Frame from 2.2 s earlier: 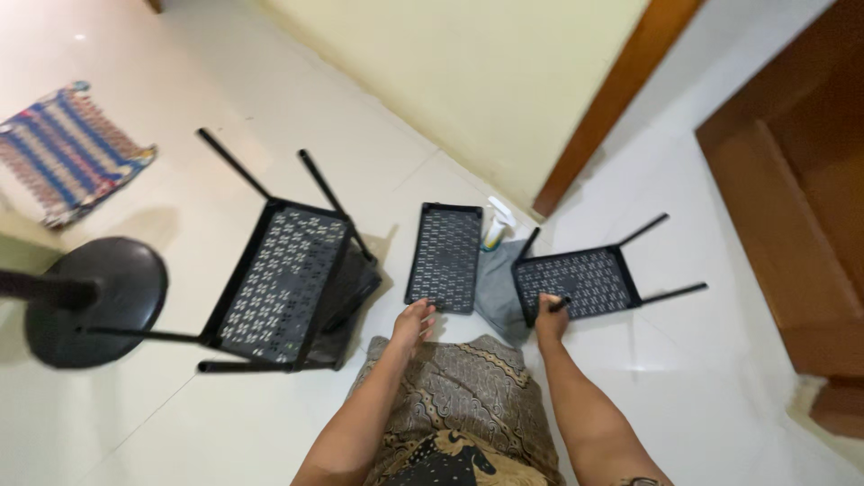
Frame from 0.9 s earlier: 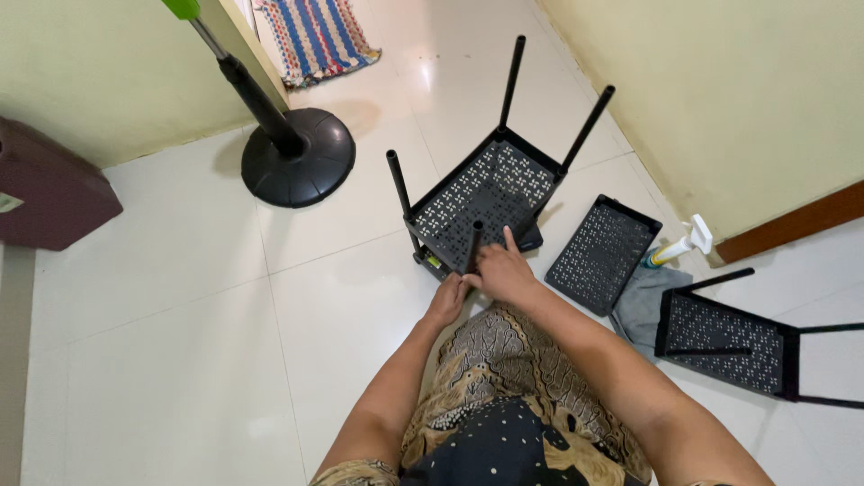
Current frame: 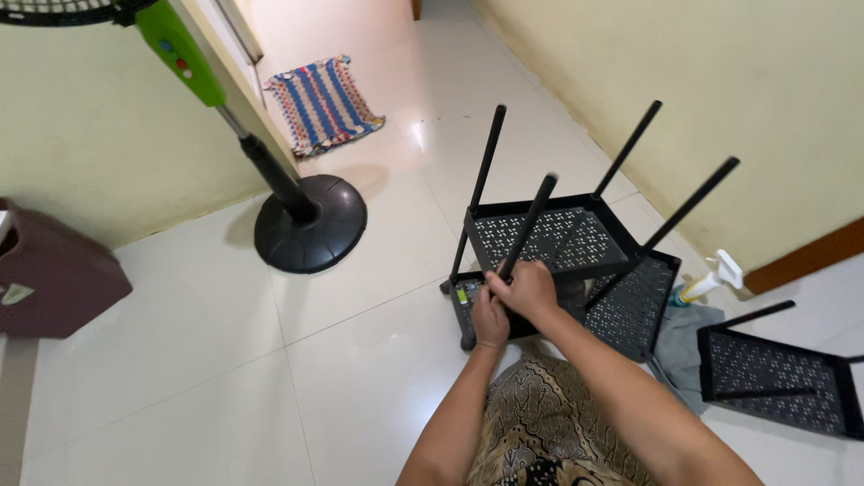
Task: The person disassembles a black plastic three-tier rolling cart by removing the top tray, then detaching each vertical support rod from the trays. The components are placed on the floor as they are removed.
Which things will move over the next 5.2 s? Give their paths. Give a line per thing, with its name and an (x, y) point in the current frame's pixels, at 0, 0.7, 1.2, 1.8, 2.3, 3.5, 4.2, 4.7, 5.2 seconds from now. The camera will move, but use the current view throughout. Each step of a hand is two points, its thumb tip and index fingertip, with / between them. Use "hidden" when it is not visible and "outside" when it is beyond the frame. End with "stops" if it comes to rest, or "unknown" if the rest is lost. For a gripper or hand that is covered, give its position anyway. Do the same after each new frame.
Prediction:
black perforated tray: (551, 238) (563, 252) (543, 255) (539, 255) (521, 255) (531, 242) (533, 250) (530, 250) (531, 237)
black wheeled base tray with rods: (520, 308) (528, 311) (518, 312) (515, 308) (495, 305) (500, 289) (497, 296) (493, 289) (498, 283)
black support rod: (690, 204) (690, 204) (683, 287) (679, 286) (654, 293) (641, 294) (624, 317) (595, 314) (587, 297)
left hand: (498, 292)/(497, 283) (491, 289)/(489, 280) (456, 281)/(450, 274) (597, 326)/(591, 317) (572, 322)/(575, 322) (567, 323)/(563, 323) (568, 327)/(566, 318) (552, 323)/(555, 315) (543, 314)/(544, 303)
right hand: (489, 273)/(502, 283) (507, 289)/(517, 272) (625, 312)/(628, 305) (606, 307)/(611, 298) (572, 328)/(574, 318) (557, 288)/(563, 315) (544, 343)/(550, 321) (542, 345)/(546, 326) (528, 320)/(535, 315)

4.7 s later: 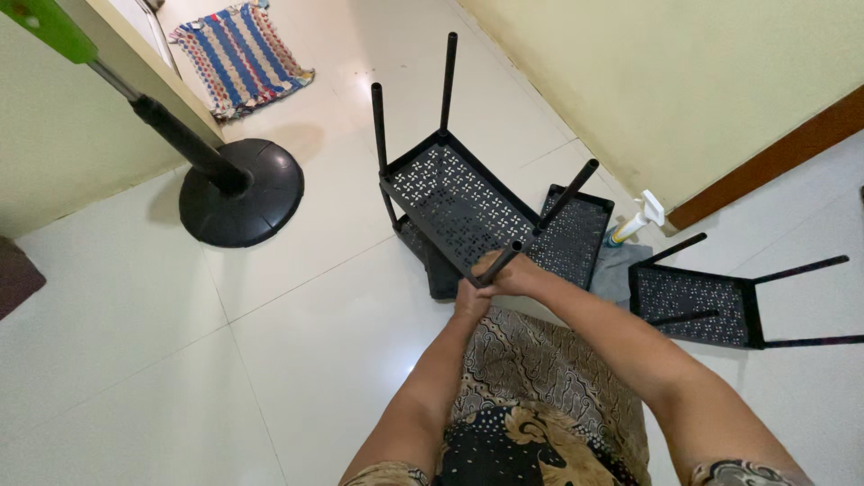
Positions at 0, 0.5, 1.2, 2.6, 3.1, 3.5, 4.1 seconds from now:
black perforated tray: (460, 207) (461, 194) (449, 195) (465, 197) (462, 193) (447, 209) (439, 210)
black wheeled base tray with rods: (432, 250) (436, 243) (455, 269) (446, 275) (441, 271) (430, 285) hidden
black support rod: (498, 265) (483, 249) (605, 246) (546, 261) (562, 216) (607, 161) (614, 277)
black support rod: (567, 194) (567, 194) (567, 194) (528, 207) (528, 220) (579, 167) (604, 276)
left hand: (489, 277)/(493, 270) (481, 270)/(482, 259) (450, 275)/(446, 263) (497, 281)/(482, 268) (492, 275)/(488, 259) (472, 288)/(459, 275) (483, 277)/(474, 248)
right hand: (479, 299)/(482, 281) (463, 278)/(470, 271) (561, 216)/(569, 203) (483, 263)/(501, 268) (492, 233)/(491, 237) (535, 192)/(525, 187) (582, 289)/(590, 283)

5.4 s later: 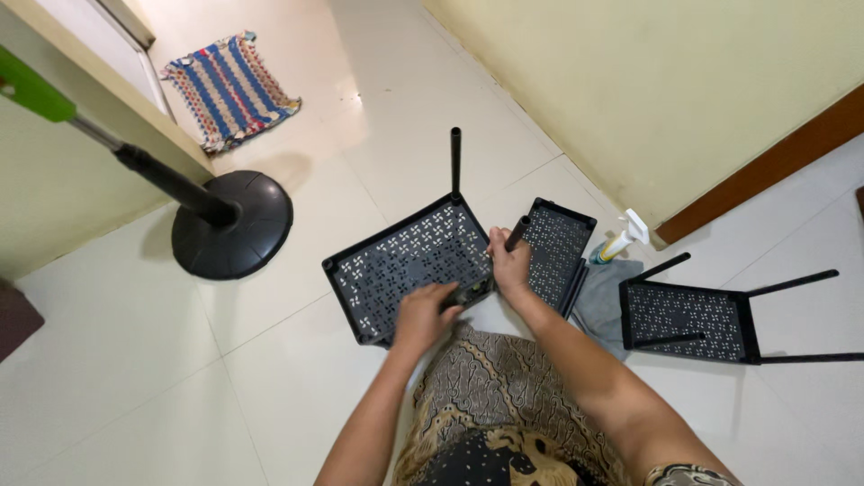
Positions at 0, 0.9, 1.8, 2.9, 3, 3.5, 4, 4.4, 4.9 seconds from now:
black support rod: (514, 238) (494, 295) (573, 304) hidden hidden hidden hidden hidden hidden
black support rod: (456, 161) (456, 161) (456, 161) (490, 218) (490, 212) (490, 211) (494, 217) (512, 217) (515, 222)
left hand: (459, 312)/(454, 286) (471, 301)/(471, 295) (483, 306)/(468, 295) (483, 281)/(481, 243) (488, 280)/(482, 243) (486, 281)/(483, 245) (486, 285)/(485, 247) (491, 287)/(491, 249) (493, 279)/(493, 252)
right hand: (494, 230)/(490, 251) (471, 274)/(487, 285) (570, 285)/(588, 268) (469, 221)/(485, 231) (474, 214)/(479, 218) (473, 209)/(482, 219) (473, 212)/(483, 234) (493, 200)/(501, 221) (497, 208)/(497, 219)

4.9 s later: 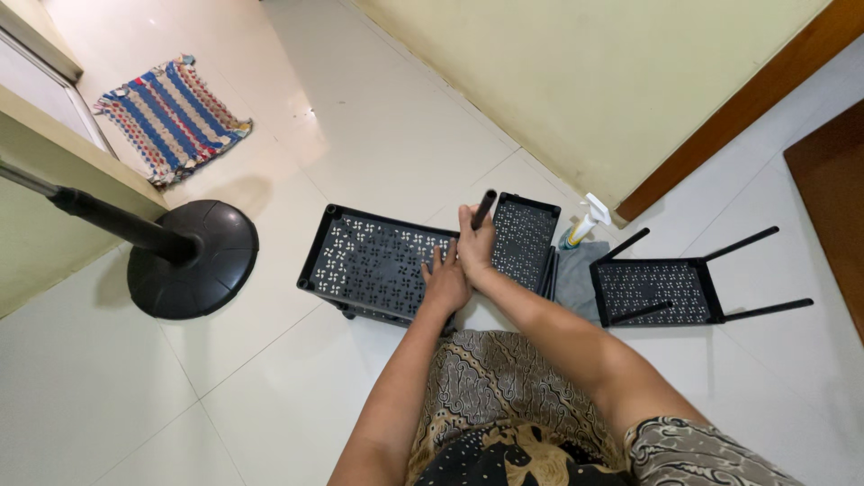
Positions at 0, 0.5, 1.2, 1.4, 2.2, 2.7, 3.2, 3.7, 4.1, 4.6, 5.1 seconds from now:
black perforated tray: (382, 265) (384, 265) (395, 267) (392, 260) (390, 231) (415, 217) (420, 211) (411, 240) (427, 237) (455, 228) (481, 218)
black wheeled base tray with rods: (378, 313) (378, 313) (383, 313) (387, 313) (413, 312) (393, 279) (401, 281) (407, 296) (432, 295) (446, 278) (452, 292)
black support rod: (481, 219) (533, 182) (559, 288) stops
left hand: (467, 278)/(463, 251) (467, 283)/(456, 253) (412, 298)/(382, 302) (455, 312)/(409, 309) (377, 307)/(384, 291) (416, 292)/(427, 289) (441, 276)/(434, 268) (343, 291)/(312, 278) (373, 298)/(367, 282) (430, 312)/(429, 300) (429, 277)/(431, 271)
right hand: (461, 208)/(462, 218) (505, 204)/(511, 208) (494, 252)/(500, 238) (457, 243)/(464, 232) (446, 255)/(443, 264) (407, 299)/(419, 285) (410, 276)/(420, 271) (460, 306)/(462, 291) (495, 266)/(480, 255) (427, 314)/(426, 299) (415, 272)/(426, 264)

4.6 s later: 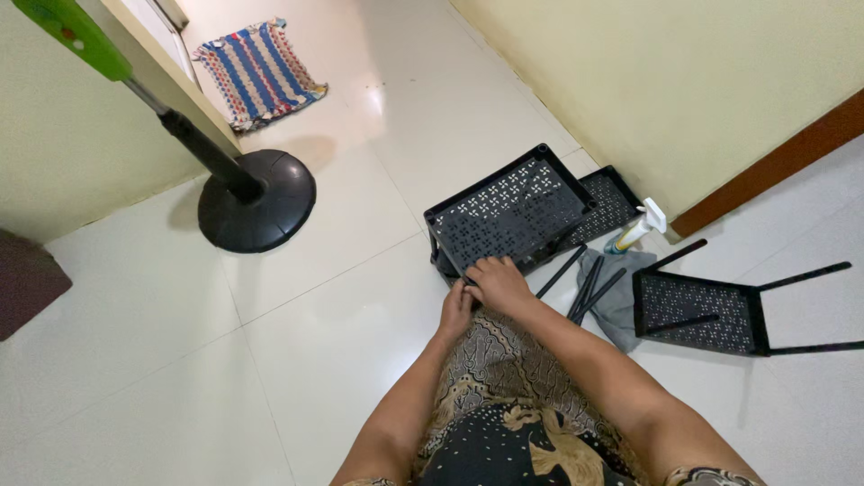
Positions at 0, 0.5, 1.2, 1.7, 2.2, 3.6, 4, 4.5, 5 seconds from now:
black perforated tray: (510, 213) (539, 205) (519, 209) (516, 196) (536, 200) (485, 174) (486, 170) (469, 156) (490, 183)
black wheeled base tray with rods: (493, 259) (498, 273) (500, 267) (500, 279) (499, 281) (493, 263) (490, 259) (477, 277) (485, 296)
left hand: (469, 291)/(471, 279) (477, 255)/(480, 250) (454, 274)/(452, 262) (458, 250)/(456, 238) (474, 253)/(477, 247) (464, 233)/(460, 229) (465, 229)/(458, 222) (466, 225)/(462, 220) (474, 212)/(473, 210)
right hand: (469, 290)/(471, 275) (467, 246)/(478, 240) (485, 286)/(489, 273) (524, 278)/(515, 261) (471, 246)/(489, 244) (441, 234)/(453, 228) (443, 233)/(453, 229) (449, 217)/(464, 209) (461, 188)/(470, 192)

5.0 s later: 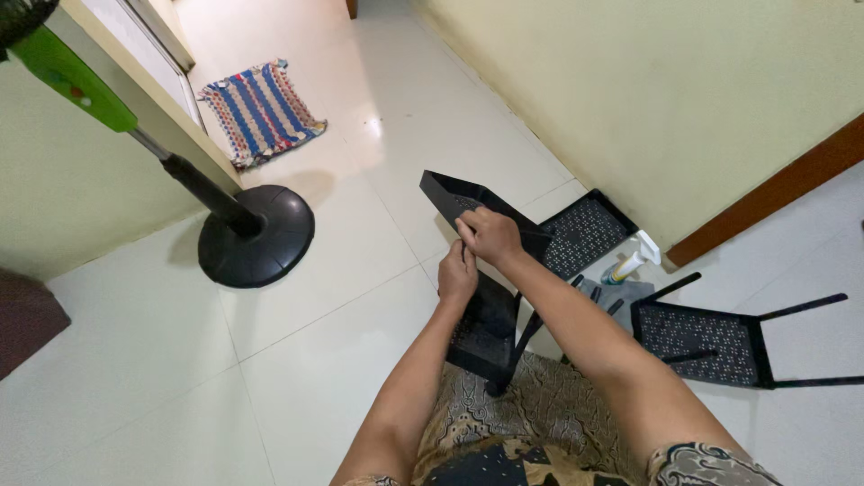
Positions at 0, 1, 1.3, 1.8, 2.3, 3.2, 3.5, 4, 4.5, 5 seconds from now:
black perforated tray: (486, 219) (590, 278) (575, 301) (557, 299) stops
black wheeled base tray with rods: (483, 331) (473, 302) (473, 298) (462, 273) (462, 273) (462, 273) (454, 260) (461, 280) (471, 270) (488, 248)
black plastic tool case: (491, 311) (491, 311) (491, 311) (491, 311) (449, 258) (388, 312) stops
left hand: (471, 246)/(471, 244) (430, 265)/(439, 276) (455, 293)/(461, 300) (436, 289)/(426, 293) (446, 277)/(439, 293) (392, 330)/(405, 336) (418, 328)/(424, 343) (467, 317)/(464, 325) (472, 315)/(461, 314) (494, 303)/(474, 300)
right hand: (458, 224)/(467, 227) (576, 300)/(576, 294) (547, 343)/(548, 335) (529, 332)/(531, 320) (532, 343)/(530, 335) (491, 337)/(488, 320) (461, 327)/(461, 311) (474, 319)/(473, 313) (473, 315)/(479, 315) (508, 298)/(504, 321)

